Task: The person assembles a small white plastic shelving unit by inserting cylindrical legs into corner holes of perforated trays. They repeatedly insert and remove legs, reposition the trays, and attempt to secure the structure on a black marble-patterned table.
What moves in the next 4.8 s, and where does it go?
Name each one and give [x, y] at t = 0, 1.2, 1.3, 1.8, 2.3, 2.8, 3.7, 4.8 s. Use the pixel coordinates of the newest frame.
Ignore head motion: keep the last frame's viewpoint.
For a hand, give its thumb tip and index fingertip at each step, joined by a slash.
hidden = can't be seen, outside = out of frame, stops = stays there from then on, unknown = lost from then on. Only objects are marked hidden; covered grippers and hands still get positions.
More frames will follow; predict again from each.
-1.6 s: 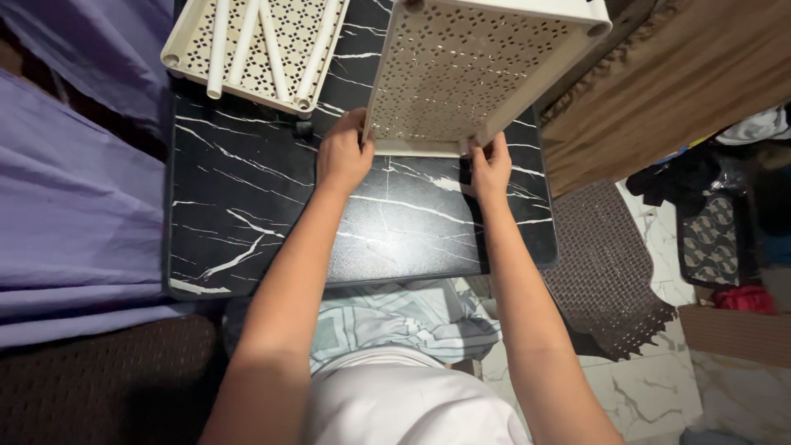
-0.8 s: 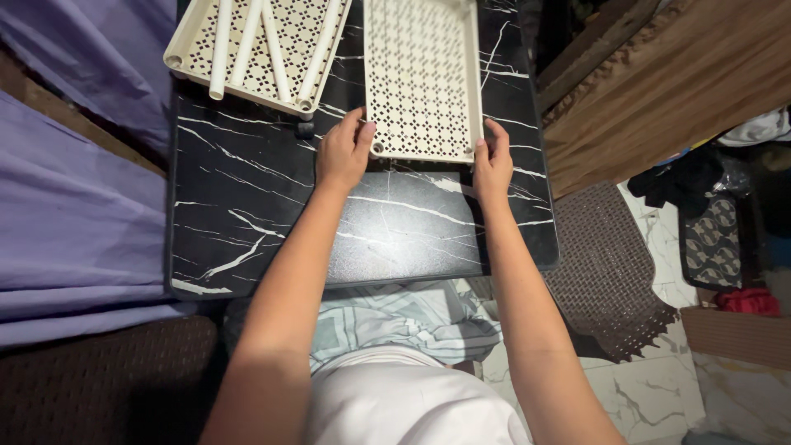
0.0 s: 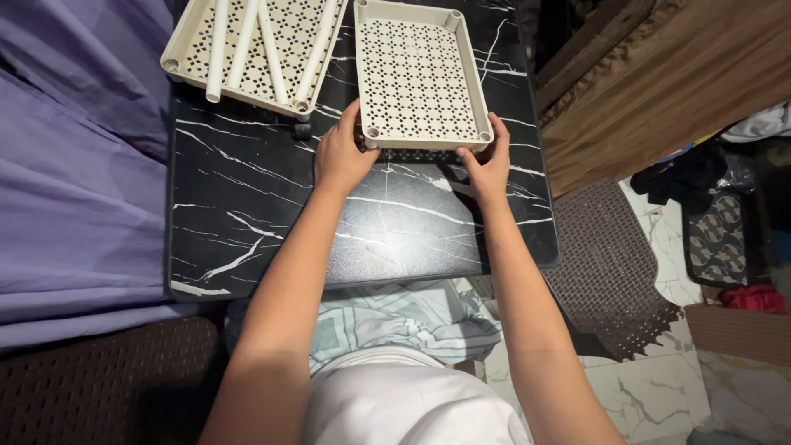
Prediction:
cream perforated plastic tray: [418, 77] [395, 65] [388, 66] [414, 70] [420, 79] [421, 84] [421, 80] [432, 79]
left hand: [377, 147]/[363, 98] [385, 149]/[375, 129] [378, 148]/[364, 134] [376, 128]/[363, 123] [357, 120]/[352, 110] [356, 119]/[350, 112] [354, 118]/[346, 114] [354, 116]/[335, 92]
right hand: [458, 148]/[490, 115] [432, 163]/[458, 118] [431, 162]/[456, 118] [439, 156]/[467, 116] [499, 123]/[520, 114] [499, 125]/[500, 124] [500, 131]/[507, 119] [507, 132]/[515, 122]

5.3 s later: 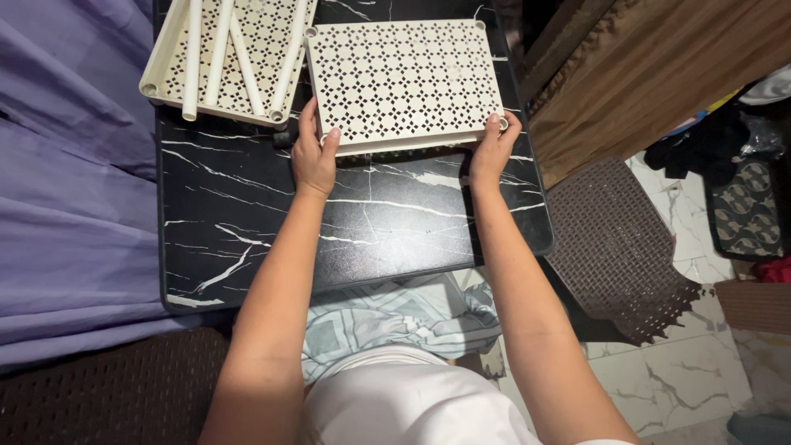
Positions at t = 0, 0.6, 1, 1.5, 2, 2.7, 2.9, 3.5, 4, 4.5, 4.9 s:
cream perforated plastic tray: [404, 84] [408, 82] [408, 79] [408, 81] [405, 78] [405, 73] [406, 76] [423, 113] [440, 121] [419, 54] [394, 60]
left hand: [337, 127]/[313, 98] [366, 147]/[316, 96] [366, 148]/[316, 95] [370, 150]/[317, 95] [366, 146]/[315, 95] [363, 141]/[316, 93] [367, 146]/[322, 99] [324, 130]/[318, 114] [328, 130]/[330, 129] [344, 126]/[342, 138] [352, 130]/[324, 100]
right hand: [495, 117]/[499, 114] [496, 126]/[500, 109] [487, 125]/[500, 105] [489, 123]/[501, 106] [492, 124]/[498, 106] [488, 125]/[498, 104] [486, 124]/[499, 104] [492, 135]/[525, 102] [459, 129]/[489, 105] [444, 130]/[449, 120] [443, 130]/[458, 104]

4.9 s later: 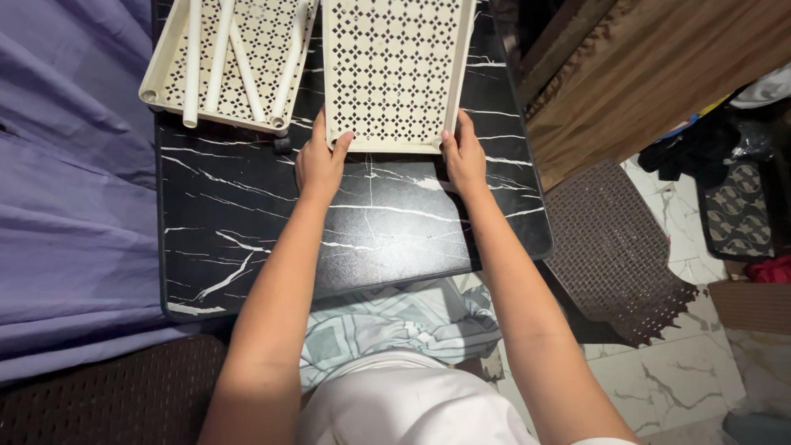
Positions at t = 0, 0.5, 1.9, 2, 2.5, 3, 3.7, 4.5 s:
left hand: [351, 134]/[324, 104] [371, 152]/[327, 101] [362, 144]/[340, 134] [362, 145]/[340, 129] [352, 136]/[331, 120] [347, 136]/[333, 123] [346, 138]/[339, 129] [355, 150]/[346, 135]
right hand: [443, 133]/[458, 108] [437, 137]/[457, 114] [423, 148]/[438, 124] [425, 147]/[438, 129] [436, 137]/[450, 120] [436, 134]/[446, 122] [439, 133]/[445, 126] [437, 140]/[453, 115]

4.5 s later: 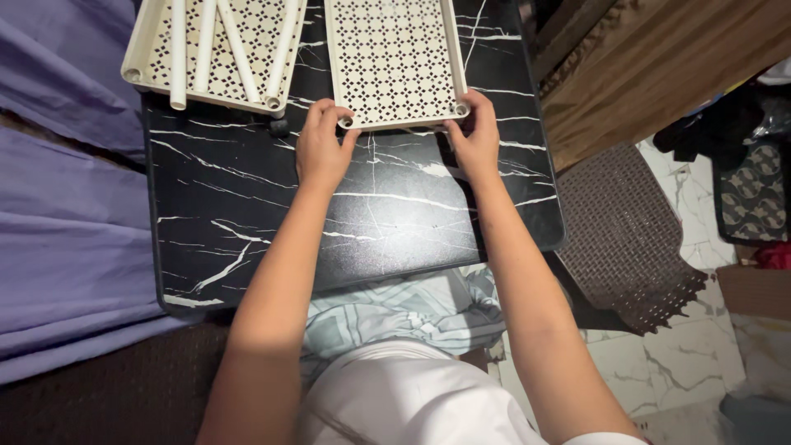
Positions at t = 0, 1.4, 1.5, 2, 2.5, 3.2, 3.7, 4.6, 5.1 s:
cream perforated plastic tray: [394, 52] [363, 25] [377, 24] [405, 53] [405, 63] [437, 72] [438, 83] [429, 95] [439, 92]
cream perforated tray with caster wheels: [224, 38] [224, 38] [224, 38] [224, 38] [224, 38] [224, 38] [224, 38] [241, 30] [247, 34]
white plastic tube leg: [237, 48] [237, 48] [237, 48] [237, 48] [237, 48] [237, 48] [237, 48] [246, 40] [271, 16]
left hand: [357, 132]/[346, 116] [364, 130]/[356, 137] [365, 131]/[359, 124] [358, 129]/[363, 118] [364, 132]/[357, 125] [291, 117]/[290, 95] [285, 113]/[264, 78] [291, 101]/[289, 100] [289, 61]/[284, 42]
right hand: [444, 122]/[462, 95] [445, 120]/[466, 93] [445, 119]/[466, 93] [478, 115]/[477, 96] [412, 132]/[426, 89] [372, 136]/[377, 109] [398, 164]/[386, 137] [375, 175]/[370, 148] [390, 168]/[385, 151]

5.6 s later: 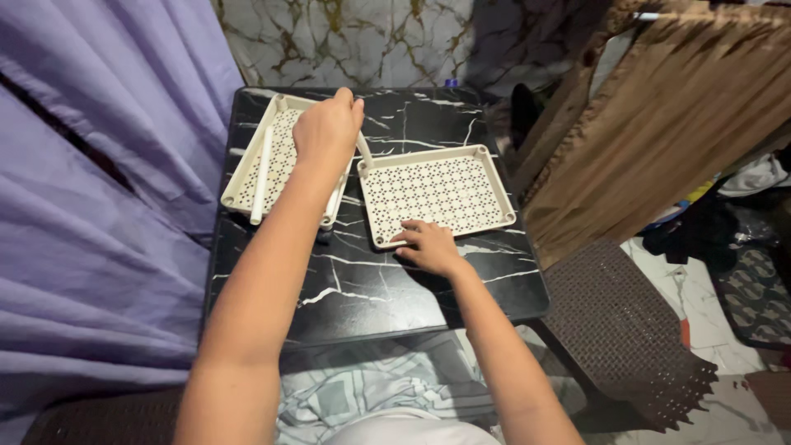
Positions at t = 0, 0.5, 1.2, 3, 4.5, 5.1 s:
white plastic tube leg: hidden hidden hidden hidden [350, 185] [428, 214]
left hand: [361, 101]/[346, 109] [377, 84]/[364, 88] [377, 84]/[365, 88] [364, 107]/[342, 97] [366, 200]/[353, 192] [399, 231]/[403, 216]
right hand: [399, 254]/[395, 242] [398, 255]/[395, 241] [398, 255]/[396, 243] [397, 256]/[394, 244] [397, 248]/[396, 230] [400, 231]/[396, 216]

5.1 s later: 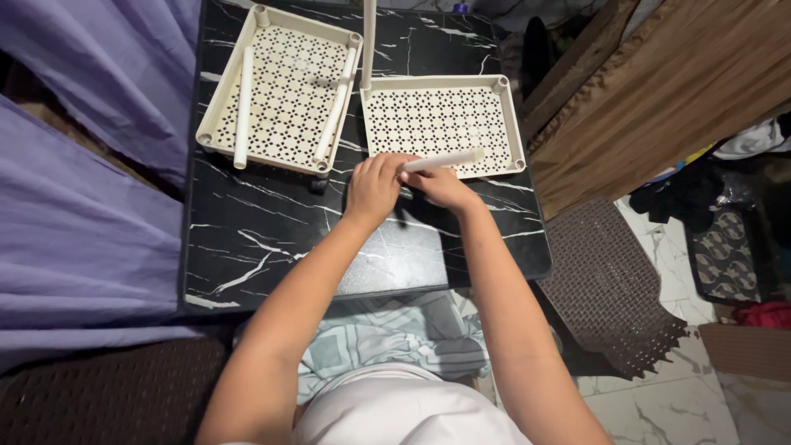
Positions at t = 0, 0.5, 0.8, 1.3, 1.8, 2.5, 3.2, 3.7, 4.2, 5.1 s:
white plastic tube leg: [435, 161] [454, 162] [448, 167] [447, 147] [428, 123] [396, 115] [391, 114] [387, 114] [387, 116] [393, 122]
left hand: [401, 177]/[407, 161] [394, 174]/[393, 159] [393, 174]/[380, 143] [394, 185]/[376, 140] [396, 181]/[384, 153] [394, 180]/[367, 133] [400, 179]/[379, 159] stops
right hand: [401, 177]/[397, 160] [403, 170]/[395, 162] [401, 172]/[395, 164] [394, 156]/[393, 155] [383, 152]/[384, 156] [381, 165]/[381, 161] unknown

